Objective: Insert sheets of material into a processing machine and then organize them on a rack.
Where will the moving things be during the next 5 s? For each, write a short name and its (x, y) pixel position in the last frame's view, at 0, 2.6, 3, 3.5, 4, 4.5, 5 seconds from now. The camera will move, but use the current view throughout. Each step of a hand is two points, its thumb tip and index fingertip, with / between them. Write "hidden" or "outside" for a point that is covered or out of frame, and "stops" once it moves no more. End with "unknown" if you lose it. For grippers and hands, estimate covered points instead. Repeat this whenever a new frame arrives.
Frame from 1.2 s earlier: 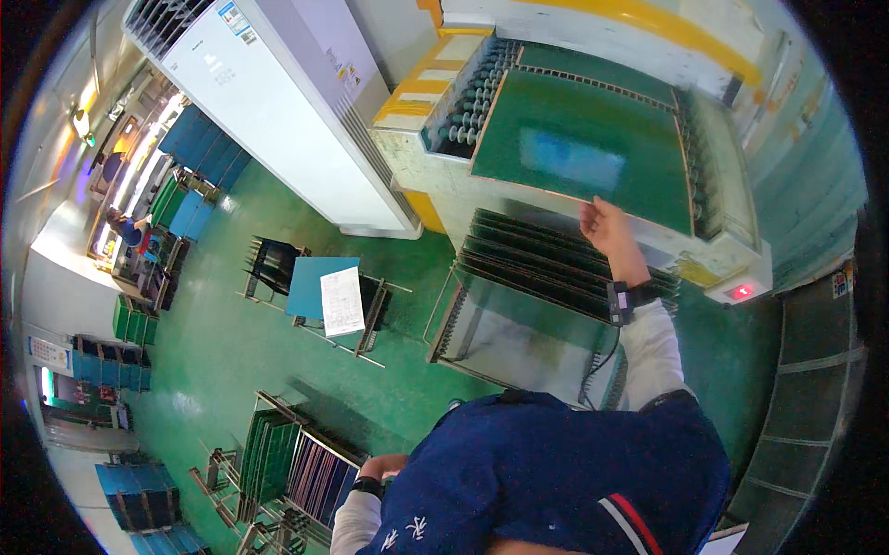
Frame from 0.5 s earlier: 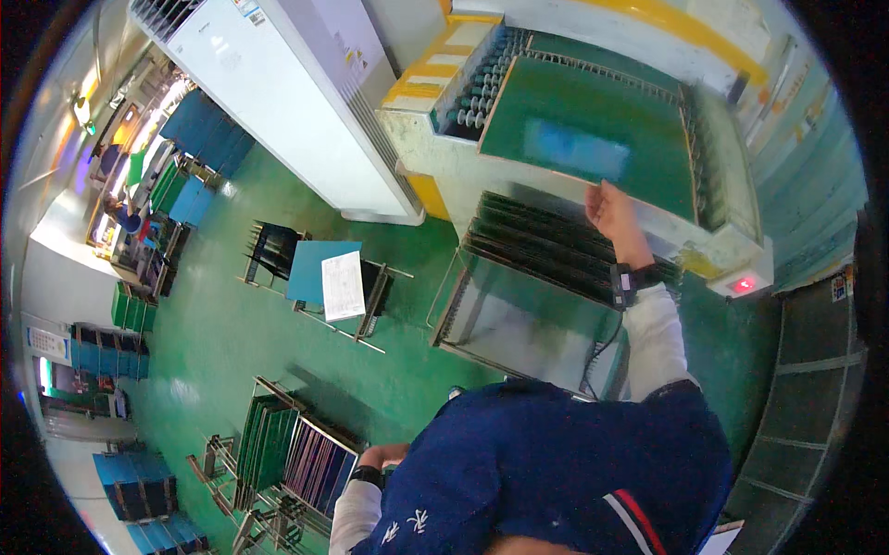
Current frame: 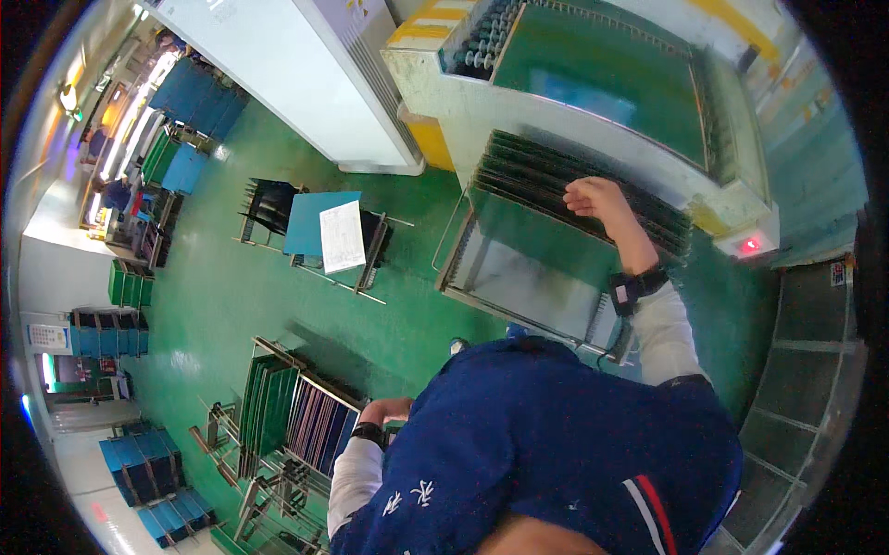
right hand: (581, 180)/(573, 188) (561, 234)/(570, 231) stops

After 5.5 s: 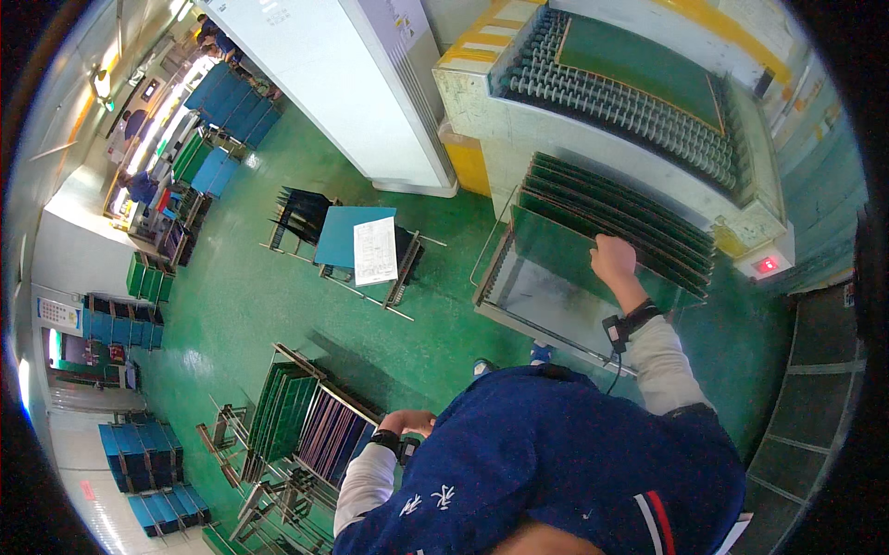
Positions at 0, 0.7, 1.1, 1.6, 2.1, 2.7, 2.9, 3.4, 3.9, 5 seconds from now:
right hand: (594, 252)/(602, 250) (595, 253)/(602, 249) (595, 252)/(602, 250) (595, 252)/(602, 250) (595, 252)/(602, 250) (595, 252)/(602, 250) (595, 252)/(603, 249) (594, 252)/(603, 250) (599, 251)/(607, 247) (608, 245)/(613, 227)

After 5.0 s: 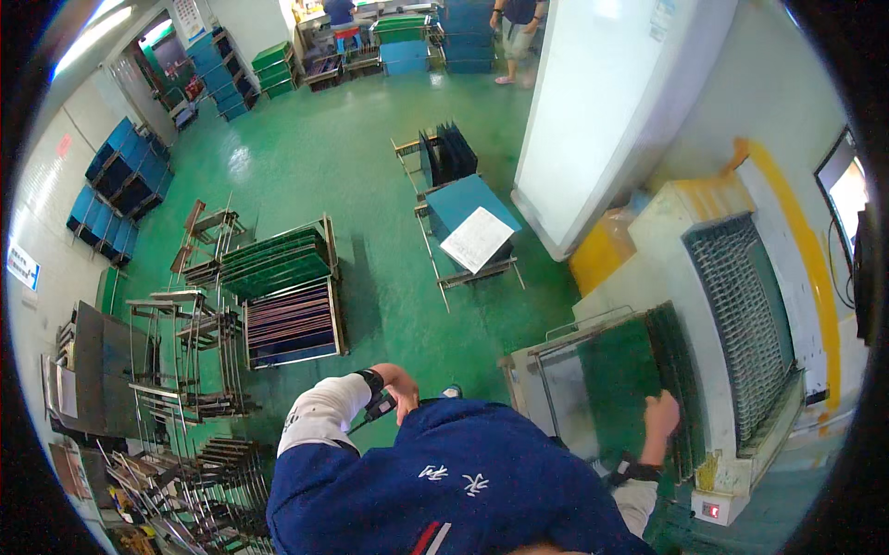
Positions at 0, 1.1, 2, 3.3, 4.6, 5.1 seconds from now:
green circuit board panel: (625, 395) (757, 338) (767, 342) (768, 323) (784, 314) (784, 314)
left hand: (412, 418)/(408, 421) (410, 415)/(405, 420) (428, 433)/(427, 436) (447, 434)/(438, 437) (432, 430)/(428, 435) (421, 427)/(419, 431)
right hand: (652, 401)/(665, 393) (718, 415)/(736, 407) (735, 381)/(733, 376) (735, 347)/(745, 343) (660, 384)/(666, 373) (638, 399)/(653, 382)

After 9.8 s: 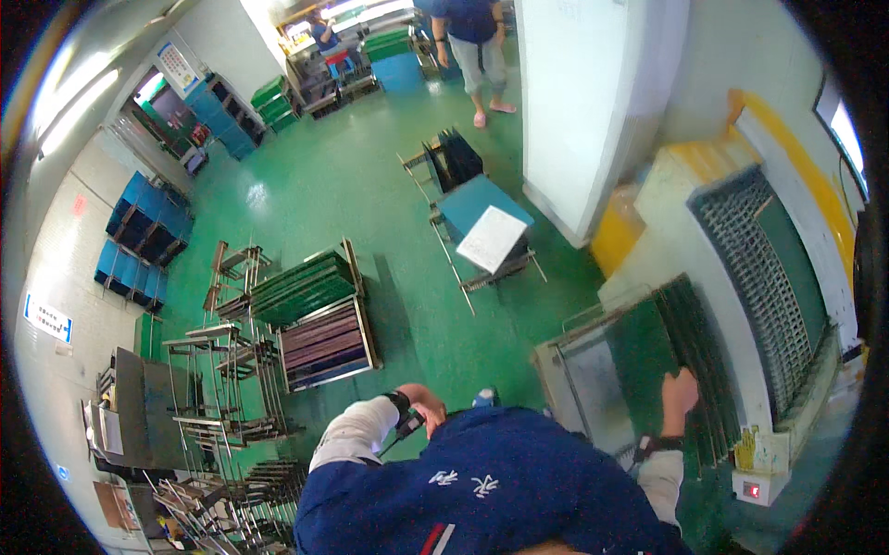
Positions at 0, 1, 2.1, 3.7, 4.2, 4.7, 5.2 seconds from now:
green circuit board panel: (645, 369) (637, 369) (791, 357) (792, 313) (783, 291) stops
right hand: (670, 375)/(682, 373) (671, 372)/(684, 367) (757, 394)/(761, 383) (748, 334)/(737, 334) (742, 341)/(732, 340) (687, 365)/(690, 360) (667, 381)/(687, 364)

